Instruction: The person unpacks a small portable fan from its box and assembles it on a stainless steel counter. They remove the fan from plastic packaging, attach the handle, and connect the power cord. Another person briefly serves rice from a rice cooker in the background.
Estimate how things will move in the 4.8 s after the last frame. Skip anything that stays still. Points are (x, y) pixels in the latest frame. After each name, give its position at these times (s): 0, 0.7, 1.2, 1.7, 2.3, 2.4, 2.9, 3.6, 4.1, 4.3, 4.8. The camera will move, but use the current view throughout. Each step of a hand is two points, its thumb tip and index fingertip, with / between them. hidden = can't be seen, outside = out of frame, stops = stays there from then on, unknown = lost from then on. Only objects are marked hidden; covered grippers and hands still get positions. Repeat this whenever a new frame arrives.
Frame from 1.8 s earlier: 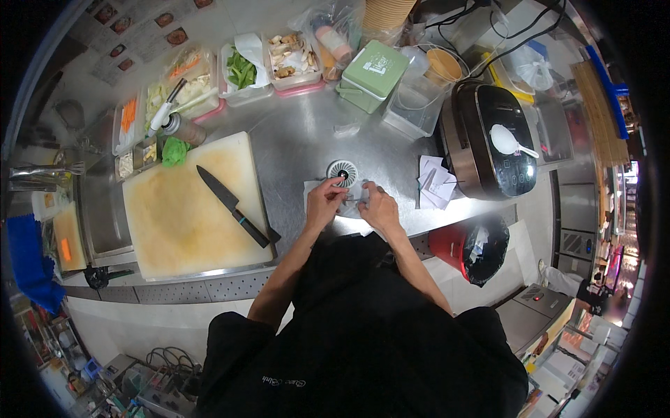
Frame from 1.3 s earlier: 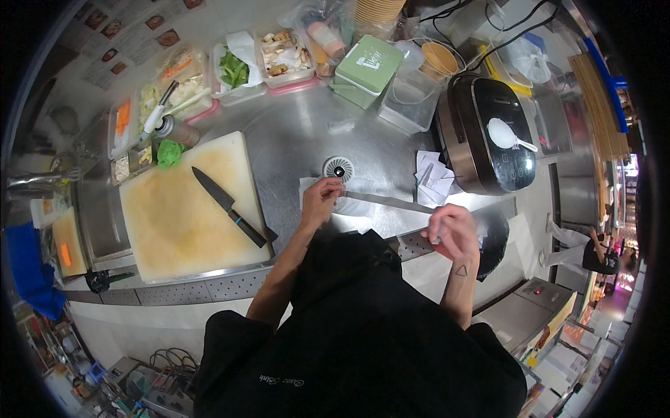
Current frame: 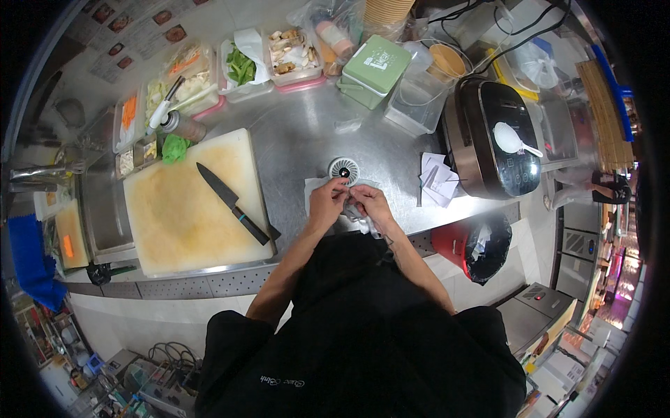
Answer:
small white handheld fan: (343, 180) (340, 182) (344, 202) (350, 197) (344, 196) (344, 198) (344, 199) (348, 201) (351, 203) (351, 203) (349, 215)
gray lanyard strap: (354, 210) (346, 204) (337, 218) (342, 217) (345, 223) (346, 226) (338, 221) (353, 207) (346, 137) (344, 174) (361, 178)
white translucent packaging sleeve: (317, 193) (317, 193) (317, 193) (317, 193) (317, 193) (317, 193) (317, 193) (317, 193) (317, 193) (336, 202) (352, 200)
left hand: (346, 194)/(346, 182) (327, 189)/(321, 183) (326, 193)/(322, 186) (327, 196)/(323, 192) (323, 202)/(320, 197) (326, 204)/(324, 199) (327, 196)/(324, 193) (351, 199)/(348, 182) (326, 102)/(319, 90) (322, 161)/(318, 156) (350, 223)/(346, 211)
right hand: (353, 191)/(349, 193) (352, 195)/(353, 200) (347, 209)/(343, 185) (354, 209)/(342, 197) (337, 213)/(337, 204) (337, 216)/(338, 209) (341, 215)/(339, 210) (352, 217)/(348, 194) (351, 204)/(346, 214) (349, 182)/(347, 200) (368, 161)/(358, 173)

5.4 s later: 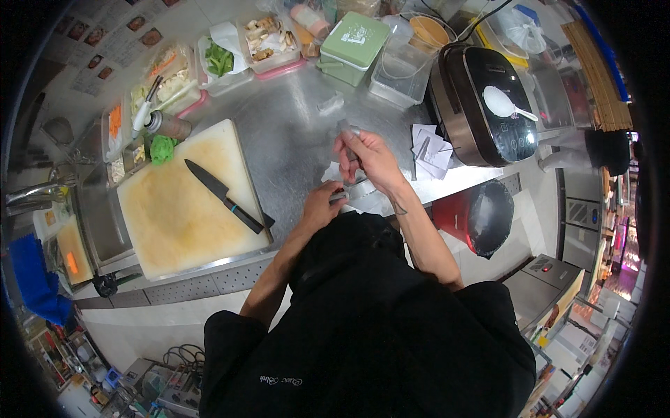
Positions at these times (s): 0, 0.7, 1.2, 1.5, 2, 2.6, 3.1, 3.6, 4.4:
small white handheld fan: (342, 191) (338, 164) (321, 157) (325, 158) (328, 163) stops
gray lanyard strap: (348, 146) (436, 172) (401, 176) (374, 195) (347, 185) (349, 190) (367, 181) (367, 199) (364, 204)
white translucent packaging sleeve: (349, 184) (350, 150) (304, 154) stops
left hand: (346, 200)/(342, 188) (348, 187)/(336, 172) (330, 177)/(312, 167) (322, 175)/(312, 162) (331, 184)/(317, 171) (339, 198)/(344, 181) (374, 217)/(359, 189) (355, 210)/(355, 201) (361, 226)/(353, 217)
right hand: (346, 131)/(338, 152) (479, 148)/(461, 184) (433, 175)/(426, 177) (384, 188)/(387, 204) (355, 187)/(346, 192) (355, 200)/(350, 198) (383, 199)/(362, 183) (377, 208)/(357, 187) (370, 219)/(368, 209)

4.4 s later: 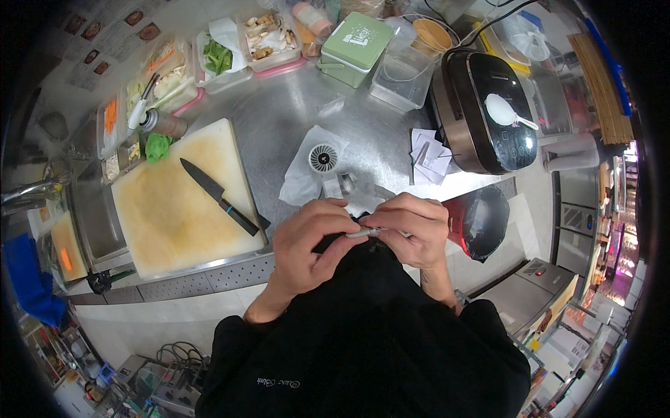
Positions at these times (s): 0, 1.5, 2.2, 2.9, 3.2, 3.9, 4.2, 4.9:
gray lanyard strap: (364, 213) (374, 185) (375, 180) (365, 180) (361, 181) (380, 180) stops
left hand: (360, 236)/(353, 227) (334, 220)/(333, 213) (314, 189)/(312, 192) (320, 189)/(308, 185) (329, 195)/(317, 180) (338, 201)/(332, 190) (326, 189)/(325, 184) (328, 187)/(329, 185)
right hand: (369, 228)/(368, 218) (343, 217)/(336, 212) (353, 188)/(351, 191) (365, 177)/(357, 179) (369, 169)/(359, 169) (346, 186)/(341, 182) (341, 199)/(340, 199) (350, 181)/(347, 182)

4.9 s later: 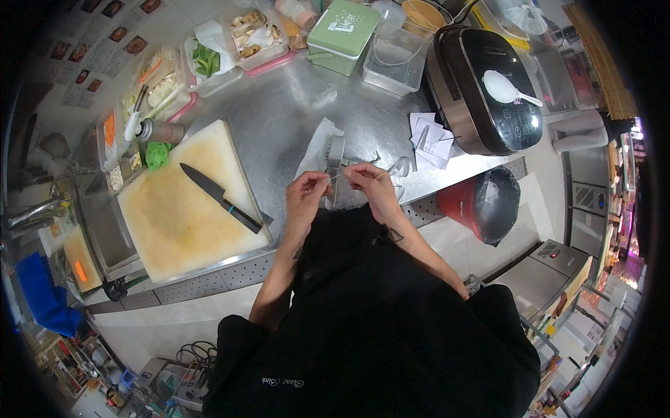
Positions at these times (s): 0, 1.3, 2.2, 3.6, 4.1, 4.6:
right hand: (349, 172)/(345, 173) (341, 180)/(342, 181) (342, 188)/(339, 178) (347, 185)/(346, 179) (339, 186)/(336, 178) (342, 184)/(342, 178)

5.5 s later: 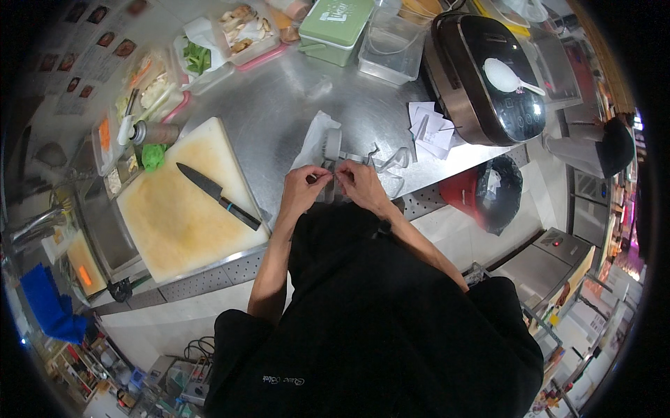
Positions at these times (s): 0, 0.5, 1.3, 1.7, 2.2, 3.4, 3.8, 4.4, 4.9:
right hand: (340, 176)/(340, 174) (345, 171)/(345, 171) (344, 172)/(342, 165) (337, 173)/(332, 165) (337, 172)/(332, 163) (335, 180)/(340, 177) (336, 177)/(341, 172) stops

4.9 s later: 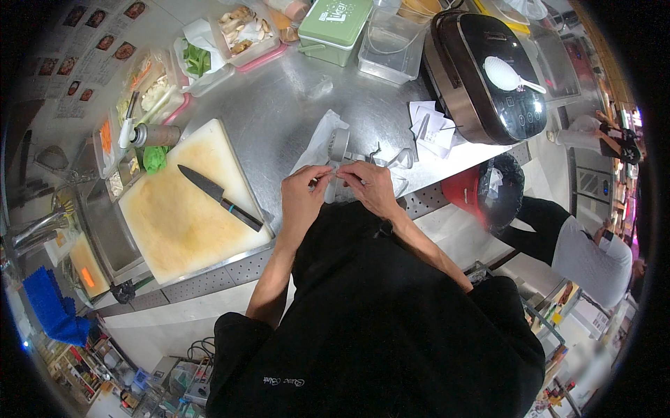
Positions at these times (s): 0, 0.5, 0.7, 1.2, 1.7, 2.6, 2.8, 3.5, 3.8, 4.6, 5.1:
left hand: (328, 175)/(329, 169) (328, 174)/(327, 172) (325, 170)/(323, 168) (328, 168)/(325, 168) (328, 170)/(326, 172) (327, 168)/(325, 165) (326, 169)/(324, 168) (328, 168)/(326, 167) (324, 167)/(321, 167) (332, 183)/(330, 182) (329, 187)/(327, 185)
right hand: (343, 177)/(342, 172) (342, 176)/(341, 171) (344, 175)/(344, 170) (347, 174)/(346, 169) (338, 178)/(342, 173) (335, 178)/(342, 173) (335, 177)/(342, 174) (336, 176)/(342, 173) (346, 176)/(348, 169) (345, 187)/(343, 179) (341, 190)/(341, 182)

